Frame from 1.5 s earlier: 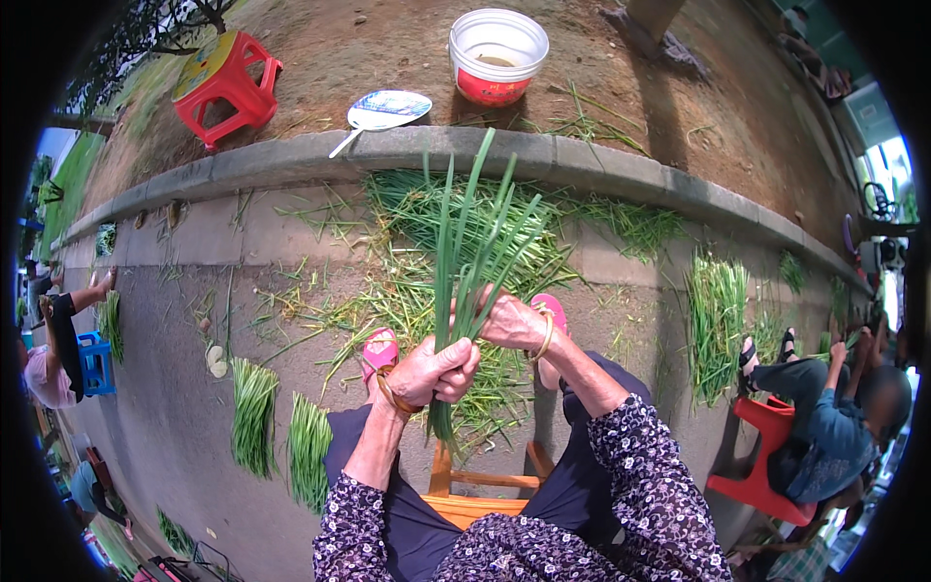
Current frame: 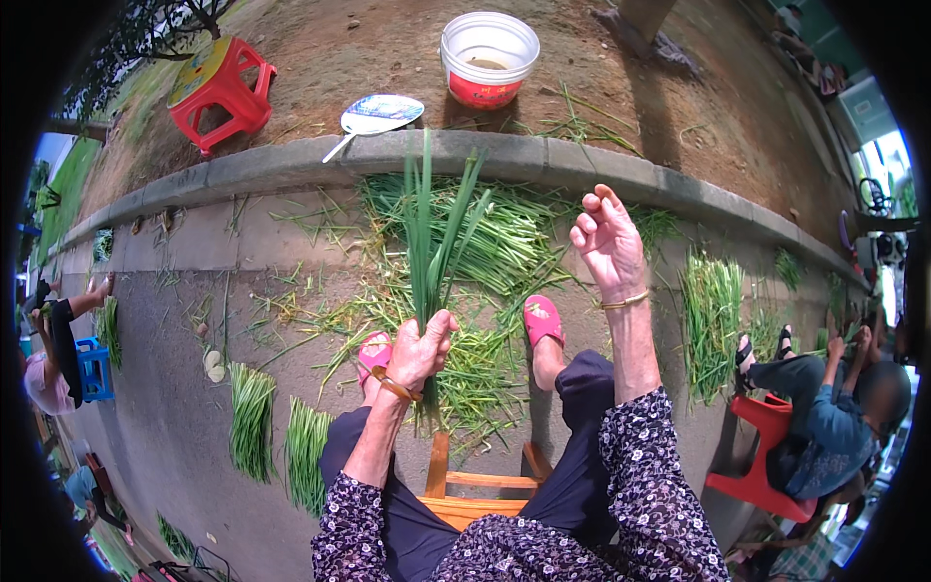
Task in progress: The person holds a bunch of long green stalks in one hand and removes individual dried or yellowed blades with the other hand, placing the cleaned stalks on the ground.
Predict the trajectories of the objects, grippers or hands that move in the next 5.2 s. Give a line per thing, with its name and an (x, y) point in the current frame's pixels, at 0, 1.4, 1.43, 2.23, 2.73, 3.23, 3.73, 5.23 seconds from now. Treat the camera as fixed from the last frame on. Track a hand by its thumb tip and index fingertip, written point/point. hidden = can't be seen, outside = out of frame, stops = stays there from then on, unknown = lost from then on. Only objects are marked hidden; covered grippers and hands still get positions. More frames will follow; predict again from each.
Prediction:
bunch of long green stalks: (428, 294) (441, 319) (440, 321) (451, 324) (437, 304) (435, 308) (439, 313) (408, 297)
left hand: (446, 313)/(452, 329) (398, 324)/(413, 287) (399, 325)/(414, 289) (419, 327)/(432, 302) (446, 323)/(472, 342) (438, 327)/(466, 344) (434, 335)/(465, 357) (418, 296)/(440, 310)
right hand: (613, 200)/(601, 191) (576, 215)/(563, 215) (572, 218)/(560, 217) (519, 293)/(505, 286) (496, 308)/(482, 292) (510, 263)/(506, 260) (461, 308)/(448, 285) (460, 302)/(455, 288)

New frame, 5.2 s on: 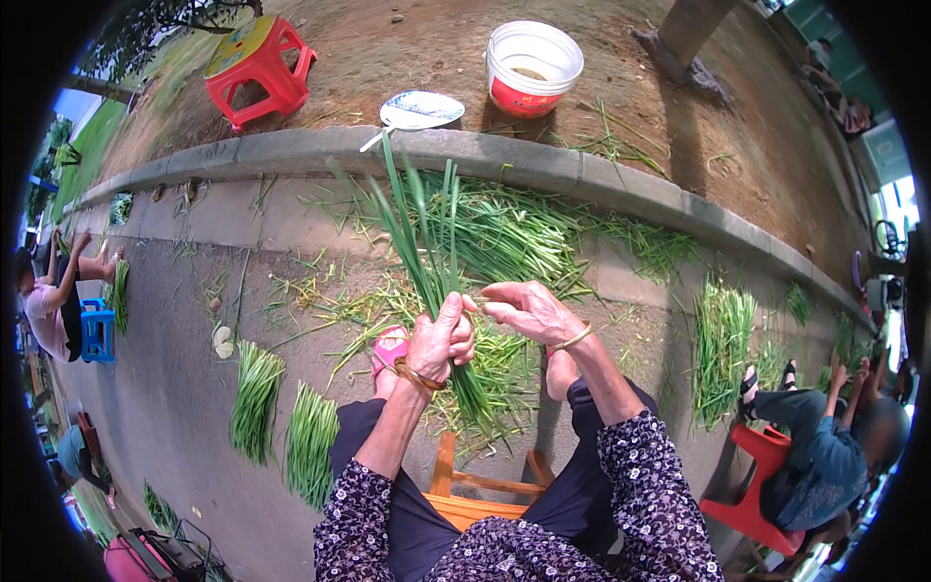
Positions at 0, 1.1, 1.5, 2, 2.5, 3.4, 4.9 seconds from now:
bunch of long green stalks: (441, 294) (389, 324) (385, 320) (344, 312) (270, 378) (313, 457) (333, 446)
left hand: (451, 293)/(470, 310) (352, 279)/(371, 283) (344, 279)/(367, 291) (308, 298)/(339, 307) (228, 377)/(251, 374) (289, 480)/(294, 468) (315, 470)/(324, 460)
right hand: (490, 304)/(485, 290) (463, 382)/(472, 363) (480, 341)/(486, 331) (499, 307)/(499, 299) (506, 298)/(514, 294) (518, 330)/(519, 316) (524, 341)/(524, 328)

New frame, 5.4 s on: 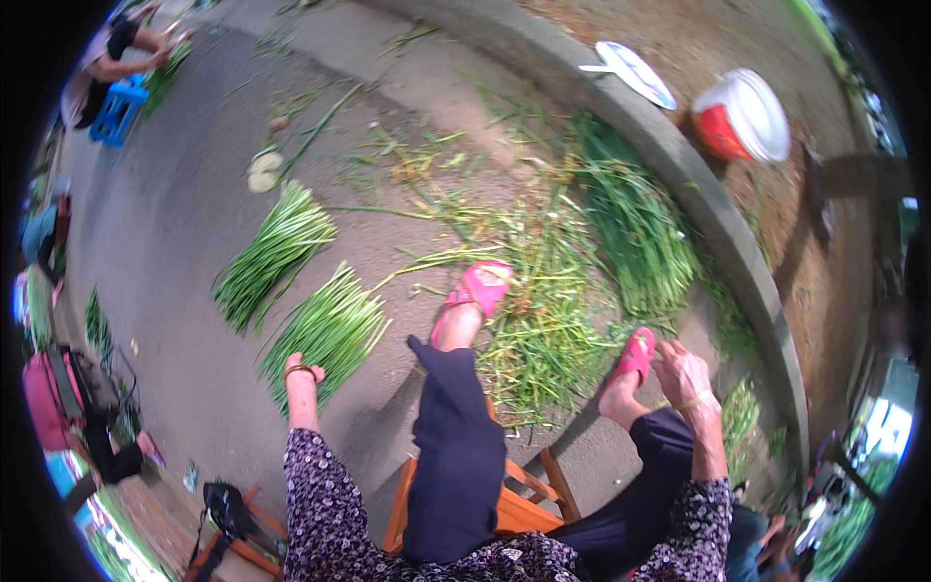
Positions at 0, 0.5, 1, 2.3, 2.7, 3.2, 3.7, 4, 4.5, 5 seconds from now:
left hand: (282, 355)/(290, 364) (497, 233)/(499, 222) (652, 365)/(649, 348) (659, 374)/(659, 370) (660, 375)/(659, 371) (662, 379)/(661, 374) (664, 379)/(660, 374) (662, 382)/(661, 374) stops
right hand: (651, 361)/(655, 349) (642, 376)/(646, 379) (630, 375)/(630, 374) (606, 301)/(609, 293) (600, 299)/(607, 292) (596, 301)/(602, 294) (589, 300)/(603, 294) (596, 298)/(602, 294) (593, 291)/(593, 293) (619, 279)/(610, 283)

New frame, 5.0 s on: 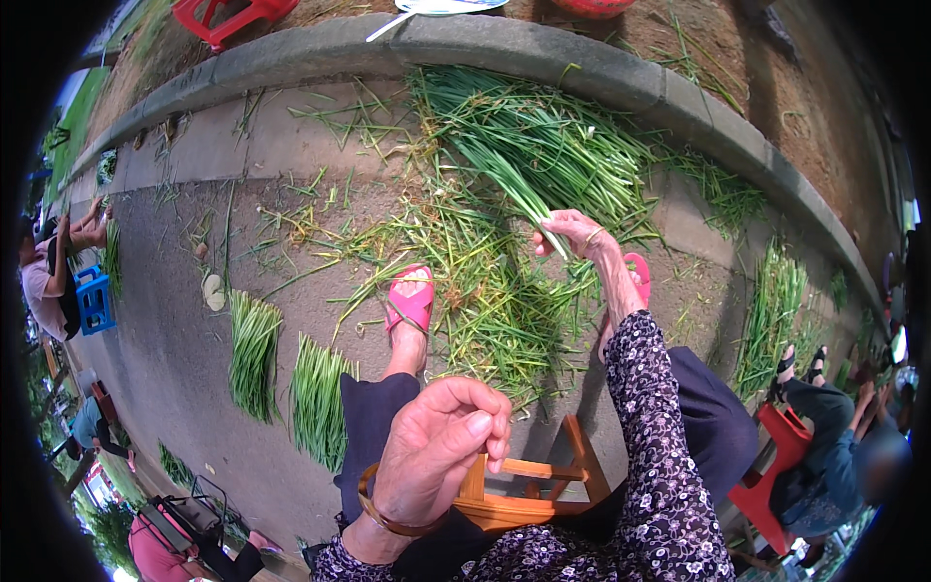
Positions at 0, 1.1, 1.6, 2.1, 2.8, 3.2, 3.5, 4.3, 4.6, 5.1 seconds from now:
bunch of long green stalks: (506, 178) (479, 214) (491, 294) (459, 244) (592, 264) (635, 236) (638, 226) (579, 235) (573, 221) (564, 229)
left hand: (483, 422)/(494, 403) (458, 344)/(466, 334) (533, 397)/(561, 394) (507, 366)/(514, 371) (597, 391)/(590, 385) (541, 304)/(554, 301) (613, 384)/(621, 366) (595, 344)/(599, 334) (592, 334)/(592, 331) (579, 336)/(578, 327)
right hand: (547, 219)/(542, 227) (512, 264)/(516, 281) (529, 424)/(522, 419) (558, 391)/(555, 390) (574, 291)/(530, 274) (638, 218)/(605, 220) (626, 229)/(590, 229) (632, 286)/(594, 269) (610, 311)/(583, 277) (602, 316)/(579, 296)

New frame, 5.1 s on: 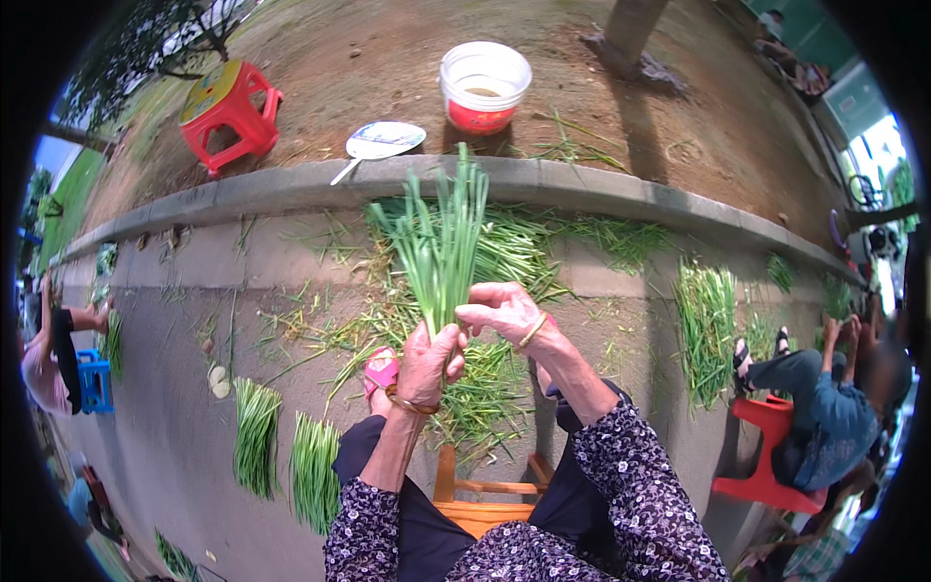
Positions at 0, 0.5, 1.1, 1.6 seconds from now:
left hand: (452, 325)/(456, 325) (463, 328)/(466, 319) (461, 314)/(462, 305) (462, 317)/(464, 306)
right hand: (462, 313)/(453, 309) (471, 310)/(462, 306) (473, 298)/(474, 303) (475, 298)/(474, 302)

